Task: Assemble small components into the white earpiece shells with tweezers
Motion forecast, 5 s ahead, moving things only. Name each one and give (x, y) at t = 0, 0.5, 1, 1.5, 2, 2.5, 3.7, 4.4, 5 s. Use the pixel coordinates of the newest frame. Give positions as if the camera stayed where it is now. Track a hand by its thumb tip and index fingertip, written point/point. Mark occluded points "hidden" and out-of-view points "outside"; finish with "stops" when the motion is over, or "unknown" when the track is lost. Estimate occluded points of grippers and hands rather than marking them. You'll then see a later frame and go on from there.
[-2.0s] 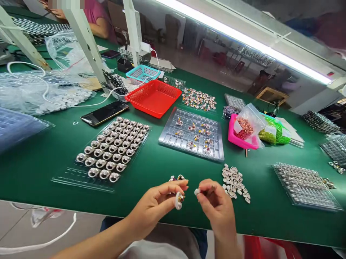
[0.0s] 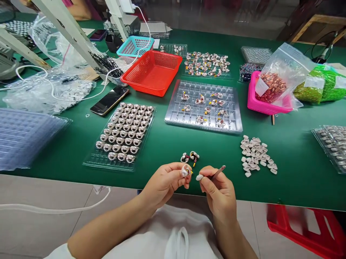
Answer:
metal tweezers: (216, 174) (209, 178) (209, 181) (210, 181) (211, 178) (209, 174) (201, 185) (219, 188) (208, 186)
white earpiece shell: (186, 171) (189, 178) (191, 180) (192, 180) (194, 180) (197, 179) (186, 191) (204, 194) (188, 185)
left hand: (192, 173)/(190, 177) (193, 176)/(193, 176) (189, 178)/(195, 174) (189, 178)/(195, 174) (189, 179)/(197, 173) (190, 179)/(202, 173) (192, 189)/(190, 178) (208, 208)/(213, 177) (200, 203)/(201, 174)
right hand: (203, 178)/(201, 174) (197, 180)/(194, 177) (196, 182)/(195, 178) (196, 180)/(195, 176) (196, 179)/(194, 174) (199, 177)/(194, 170) (190, 190)/(187, 184) (203, 192)/(196, 192) (194, 184)/(191, 182)

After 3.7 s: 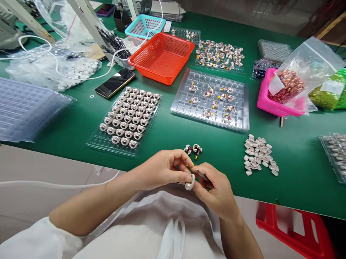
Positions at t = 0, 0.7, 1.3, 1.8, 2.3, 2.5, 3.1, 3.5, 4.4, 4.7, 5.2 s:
metal tweezers: (203, 177) (221, 183) (209, 179) (184, 177) (196, 176) (218, 168) (208, 152) (223, 162) (220, 190) (207, 197) (206, 201)
white earpiece shell: (190, 181) (208, 185) (195, 175) (129, 145) (104, 136) stops
white earpiece shell: (187, 160) (187, 160) (187, 160) (187, 160) (187, 160) (187, 160) (195, 158) (208, 165) (200, 173) (195, 176) (191, 182)
left hand: (195, 180)/(193, 170) (209, 200)/(217, 171) (202, 194)/(205, 167) (131, 147)/(136, 146) (97, 139)/(108, 138) (94, 142)/(107, 141) (192, 160)/(198, 154) (199, 166)/(206, 157) (196, 173)/(201, 166) (196, 177)/(200, 169) (192, 189)/(195, 182)
right hand: (191, 181)/(189, 175) (205, 184)/(197, 183) (196, 176)/(193, 174) (175, 173)/(172, 162) (189, 172)/(184, 167) (210, 165)/(207, 161) (203, 152)/(202, 154) (211, 164)/(210, 165) (205, 180)/(202, 179) (207, 184)/(193, 185) (201, 189)/(189, 195)

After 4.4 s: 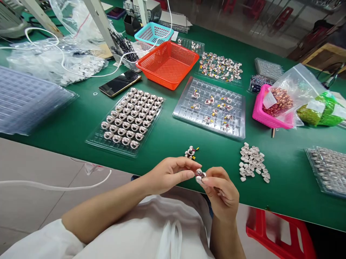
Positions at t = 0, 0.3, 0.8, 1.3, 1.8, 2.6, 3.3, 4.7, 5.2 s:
metal tweezers: (219, 193) (207, 199) (206, 203) (205, 179) (205, 178) (206, 175) (207, 181) (207, 186) (203, 180)
white earpiece shell: (200, 176) (195, 179) (191, 185) (192, 183) (191, 184) (195, 172) (191, 174) stops
left hand: (197, 175)/(202, 170) (197, 179)/(201, 173) (193, 192)/(195, 185) (193, 186)/(198, 185) (190, 186)/(196, 188) (191, 172)/(192, 168) (192, 178)/(192, 174) (193, 176)/(194, 172) (190, 173)/(194, 173)
right hand: (204, 183)/(202, 182) (206, 187)/(195, 187) (200, 192)/(190, 197) (197, 186)/(195, 187) (196, 185)/(194, 188) (200, 176)/(196, 173) (199, 178)/(194, 173) (196, 179)/(194, 176) (193, 177)/(192, 174)

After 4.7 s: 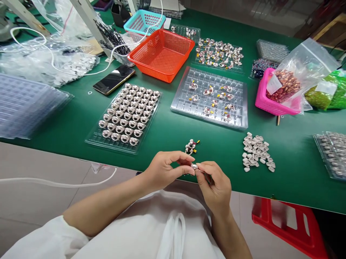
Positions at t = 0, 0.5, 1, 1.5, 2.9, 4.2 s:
metal tweezers: (209, 178) (205, 173) (206, 177) (206, 176) (216, 175) (207, 173)
white earpiece shell: (194, 167) (193, 168) (192, 167) (191, 175) (191, 170) (192, 167)
right hand: (198, 172)/(195, 169) (194, 170)/(193, 167) (196, 171)/(193, 168) (194, 176)/(192, 175) (204, 169)/(198, 165) (199, 171)/(198, 174)

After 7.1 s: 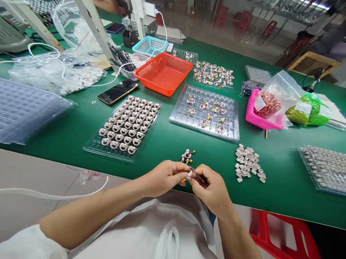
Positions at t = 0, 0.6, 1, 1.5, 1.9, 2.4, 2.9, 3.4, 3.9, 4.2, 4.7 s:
metal tweezers: (199, 177) (198, 170) (196, 168) (194, 170) (192, 180) (189, 186) (187, 195) (226, 183) (227, 194) (218, 195) (216, 193)
white earpiece shell: (189, 176) (191, 173) (190, 172) (188, 173) (187, 170) (188, 174) (185, 181) (184, 175) (186, 171) stops
left hand: (193, 177)/(196, 180) (188, 178)/(189, 178) (186, 175)/(189, 176) (186, 178)/(189, 178) (186, 176)/(185, 173) (187, 169)/(188, 172) (185, 184)/(187, 183) (189, 177)/(188, 174) (189, 171)/(191, 167) (187, 171)/(189, 168) (186, 171)/(189, 169)
right hand: (192, 179)/(192, 183) (191, 174)/(191, 178) (190, 173)/(189, 177) (189, 175)/(188, 179) (191, 179)/(185, 177) (193, 183)/(186, 182) (192, 189)/(183, 188) (215, 178)/(207, 171) (215, 188)/(214, 181) (208, 191)/(208, 184) (205, 190)/(205, 183)

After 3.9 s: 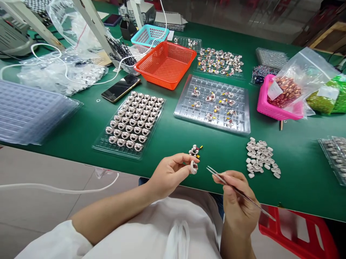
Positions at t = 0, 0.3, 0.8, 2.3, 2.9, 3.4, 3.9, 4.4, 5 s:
metal tweezers: (240, 192) (230, 193) (228, 191) (235, 188) (211, 172) (215, 168) (216, 170) (212, 166) (208, 165)
white earpiece shell: (194, 168) (193, 168) (193, 169) (193, 169) (195, 171) (199, 173) (199, 176) (198, 171) (197, 172)
left hand: (197, 168)/(199, 163) (195, 168)/(197, 165) (194, 168)/(197, 165) (193, 169)/(197, 167) (198, 169)/(203, 166) (199, 171)/(207, 169) (200, 174)/(210, 175) (202, 169)/(208, 166) (201, 168)/(205, 169)
right hand: (226, 186)/(225, 178) (218, 189)/(218, 182) (215, 187)/(215, 181) (225, 183)/(219, 179) (196, 171)/(198, 172) (199, 167)/(203, 170) (199, 174)/(206, 173) (200, 173)/(203, 171) (198, 174)/(195, 174)

